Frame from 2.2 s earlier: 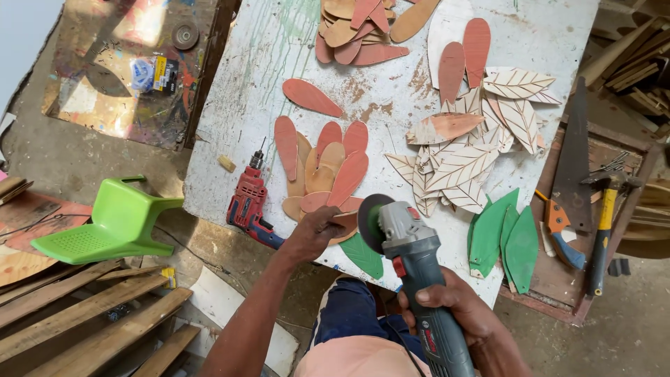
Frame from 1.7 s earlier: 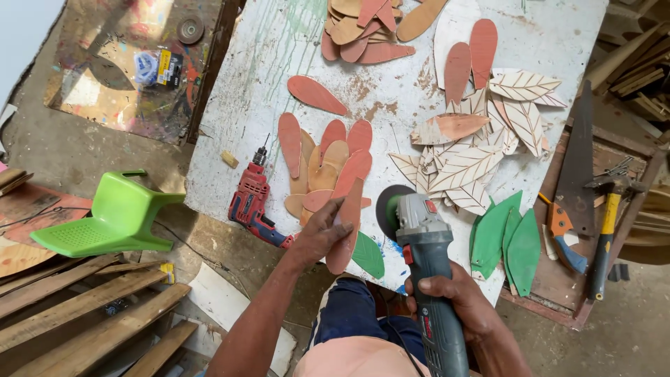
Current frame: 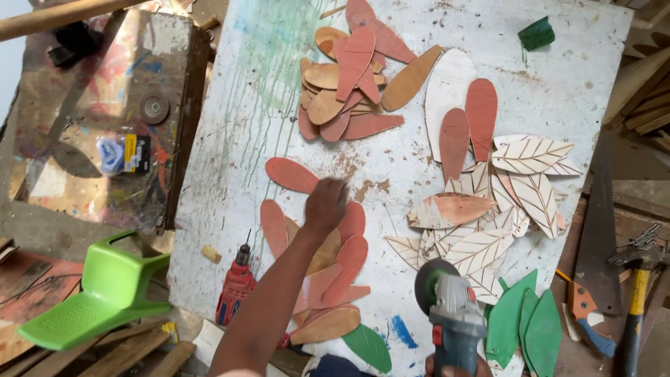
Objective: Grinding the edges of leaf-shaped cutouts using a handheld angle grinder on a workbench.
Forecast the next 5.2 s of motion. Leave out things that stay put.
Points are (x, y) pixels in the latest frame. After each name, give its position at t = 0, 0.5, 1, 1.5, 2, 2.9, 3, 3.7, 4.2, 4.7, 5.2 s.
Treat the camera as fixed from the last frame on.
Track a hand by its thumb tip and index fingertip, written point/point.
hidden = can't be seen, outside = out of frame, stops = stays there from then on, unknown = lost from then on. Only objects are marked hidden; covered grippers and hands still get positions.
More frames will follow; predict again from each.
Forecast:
angle grinder: hidden hidden (445, 298) (430, 301) (429, 308) (468, 311) (478, 314) (476, 298) (455, 309) (463, 325) (481, 273)
red leaf cutout: (370, 126) (374, 130) (352, 171) (366, 225) (367, 229) hidden hidden hidden hidden hidden hidden
red leaf cutout: (453, 141) (453, 141) (453, 141) (453, 141) (453, 141) (453, 141) (457, 129) (380, 164) (343, 254) stops
red leaf cutout: (482, 115) (482, 115) (482, 115) (482, 115) (482, 115) (482, 115) (482, 115) (482, 115) (482, 115) (451, 113) (400, 179)
left hand: (346, 190)/(345, 185) (380, 133)/(379, 126) (363, 176)/(365, 168) (363, 226)/(369, 228) (374, 235)/(379, 234) (429, 149)/(416, 128) (464, 153)/(437, 111) (369, 160)/(366, 154) (327, 196)/(320, 185) (448, 125)/(469, 115) (403, 184)/(394, 175)

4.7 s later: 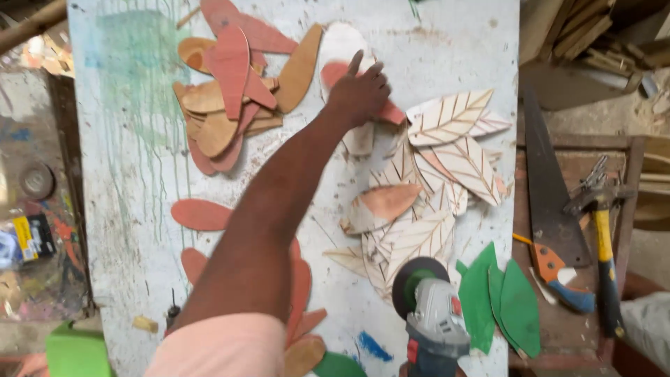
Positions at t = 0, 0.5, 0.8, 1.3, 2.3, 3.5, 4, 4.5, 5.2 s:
angle grinder: (432, 319) (410, 280) (360, 297) (360, 309) (409, 332) (404, 292) (392, 299) (383, 321) (385, 327)
red leaf cutout: (361, 92) (292, 197) (268, 235) (267, 249) (274, 236) (263, 323) stops
tan leaf cutout: (217, 134) (217, 134) (217, 134) (217, 134) (217, 134) (222, 145) (239, 233) (285, 268) (290, 278)
left hand: (363, 106)/(382, 90) (298, 201)/(292, 190) (276, 232)/(276, 227) (273, 251)/(276, 241) (289, 240)/(300, 249) (245, 168)/(196, 148) (245, 244)/(228, 226) (273, 273)/(285, 259) (285, 275)/(291, 271)
right hand: (435, 336)/(401, 353) (398, 342)/(389, 311) (349, 349)/(344, 311) (356, 365)/(344, 324) (410, 375)/(391, 333) (399, 349)/(388, 321) (391, 354)/(377, 331) (379, 371)/(370, 346) outside/(371, 340)

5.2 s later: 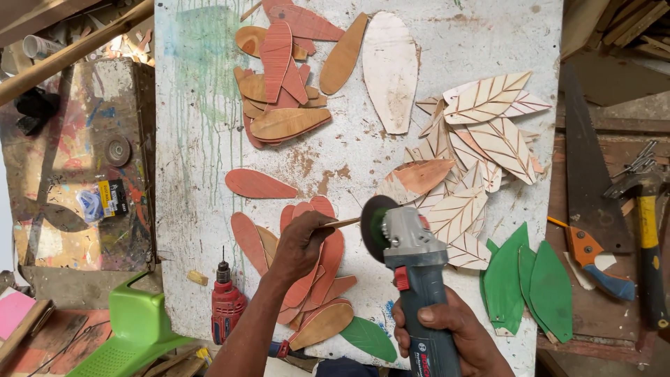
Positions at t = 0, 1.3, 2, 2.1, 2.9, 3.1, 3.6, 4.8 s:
angle grinder: (417, 272) (420, 276) (430, 265) (428, 260) (440, 269) (440, 268) (432, 273) (426, 299)
tan leaf cutout: (333, 224) (325, 247) (305, 255) stops
tan leaf cutout: (289, 124) (289, 124) (298, 126) (296, 136) (346, 164) (361, 196) (349, 217) (313, 228)
red leaf cutout: hidden hidden hidden (313, 133) (337, 148) (331, 176) stops
left hand: (326, 228)/(332, 225) (325, 251)/(333, 246) (295, 127)/(300, 111) (304, 135)/(301, 133) (356, 171)/(340, 148) (356, 194)/(361, 193) (355, 216)/(354, 216) (336, 234)/(339, 237)
right hand: (419, 313)/(403, 287) (421, 311)/(407, 291) (427, 307)/(412, 304) (424, 305)/(410, 301) (439, 302)/(426, 284) (438, 301)/(423, 279) (437, 309)/(412, 278) (430, 338)/(413, 320)

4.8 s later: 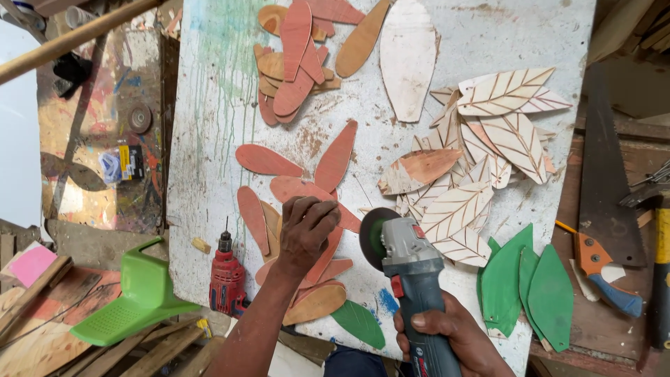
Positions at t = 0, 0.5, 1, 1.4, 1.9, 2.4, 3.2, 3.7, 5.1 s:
angle grinder: (416, 283) (434, 270) (433, 243) (414, 228) (416, 229) (411, 225) (395, 219) (394, 221) (387, 233)
tan leaf cutout: (312, 201) (320, 235) stops
red leaf cutout: (335, 159) (335, 159) (354, 163) (328, 186) (299, 214) (299, 214) hidden hidden hidden
red leaf cutout: (294, 92) (294, 92) (294, 92) (294, 92) (304, 86) (304, 170) (324, 165) (322, 167) (300, 207)
left hand: (334, 210)/(336, 213) (320, 187)/(309, 174) (352, 161)/(357, 166) (330, 186)/(334, 182) (310, 99)/(279, 68) (298, 191)/(293, 170) (323, 171)/(330, 164) (325, 171)/(329, 166) (303, 216)/(302, 218)
right hand: (414, 319)/(401, 302) (430, 297)/(420, 280) (425, 269)/(413, 254) (409, 253)/(396, 236) (409, 262)/(402, 245) (404, 254)/(395, 239) (385, 252)/(381, 237) (386, 253)/(380, 238) (382, 262)/(375, 253)

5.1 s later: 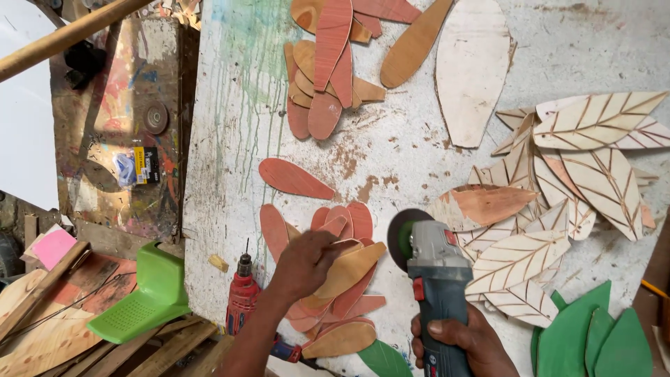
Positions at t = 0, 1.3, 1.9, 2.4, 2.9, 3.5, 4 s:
angle grinder: (438, 285) (472, 291) (462, 285) (463, 280) (455, 277) (458, 289) (448, 289)
red leaf cutout: (335, 246) (309, 244) (309, 244) (309, 244) hidden hidden hidden
red leaf cutout: (325, 114) (373, 216) (356, 242) (326, 257) stops
red leaf cutout: (298, 118) (298, 118) (298, 118) (286, 101) (331, 188) (368, 234) (355, 236)
left hand: (335, 248)/(334, 249) (364, 221)/(369, 202) (344, 250)/(352, 240) (308, 109)/(264, 85) (340, 183)/(355, 165) (368, 220)/(388, 213) (353, 225)/(360, 223)
right hand: (431, 324)/(420, 304) (462, 331)/(449, 307) (464, 325)/(441, 289) (457, 326)/(448, 303) (446, 319)/(436, 293) (451, 330)/(434, 298) (443, 327)/(425, 294)

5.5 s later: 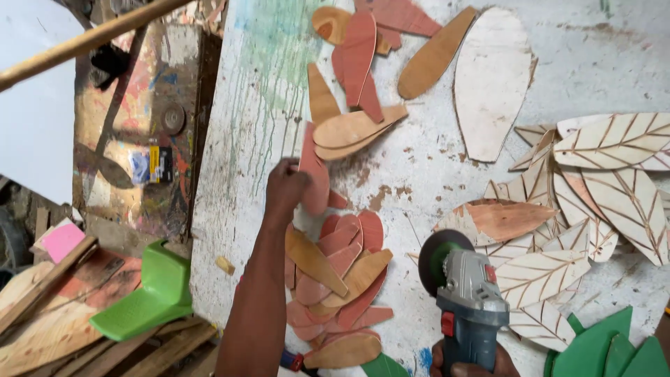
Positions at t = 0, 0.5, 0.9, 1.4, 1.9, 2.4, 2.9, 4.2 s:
angle grinder: (468, 304) (467, 306) (459, 297) (468, 296) (477, 294) (464, 298) (479, 295) (468, 294)
red leaf cutout: (313, 173) (354, 202) (384, 222) (378, 228) (368, 236) (370, 259) (331, 272) hidden
tan leaf cutout: (345, 148) (345, 148) (345, 148) (345, 148) (345, 148) (345, 148) (345, 148) (375, 260)
left hand: (302, 179)/(304, 164) (347, 204)/(342, 208) (367, 230)/(387, 212) (370, 234)/(380, 219) (370, 242)/(377, 214) (377, 248)/(382, 255) (338, 231)/(339, 225) (373, 253)/(376, 248)
right hand: (457, 362)/(445, 320) (463, 365)/(447, 324) (447, 346)/(434, 313) (458, 344)/(446, 312) (462, 327)/(451, 308) (449, 341)/(442, 314) (469, 332)/(460, 311) (463, 331)/(445, 294)

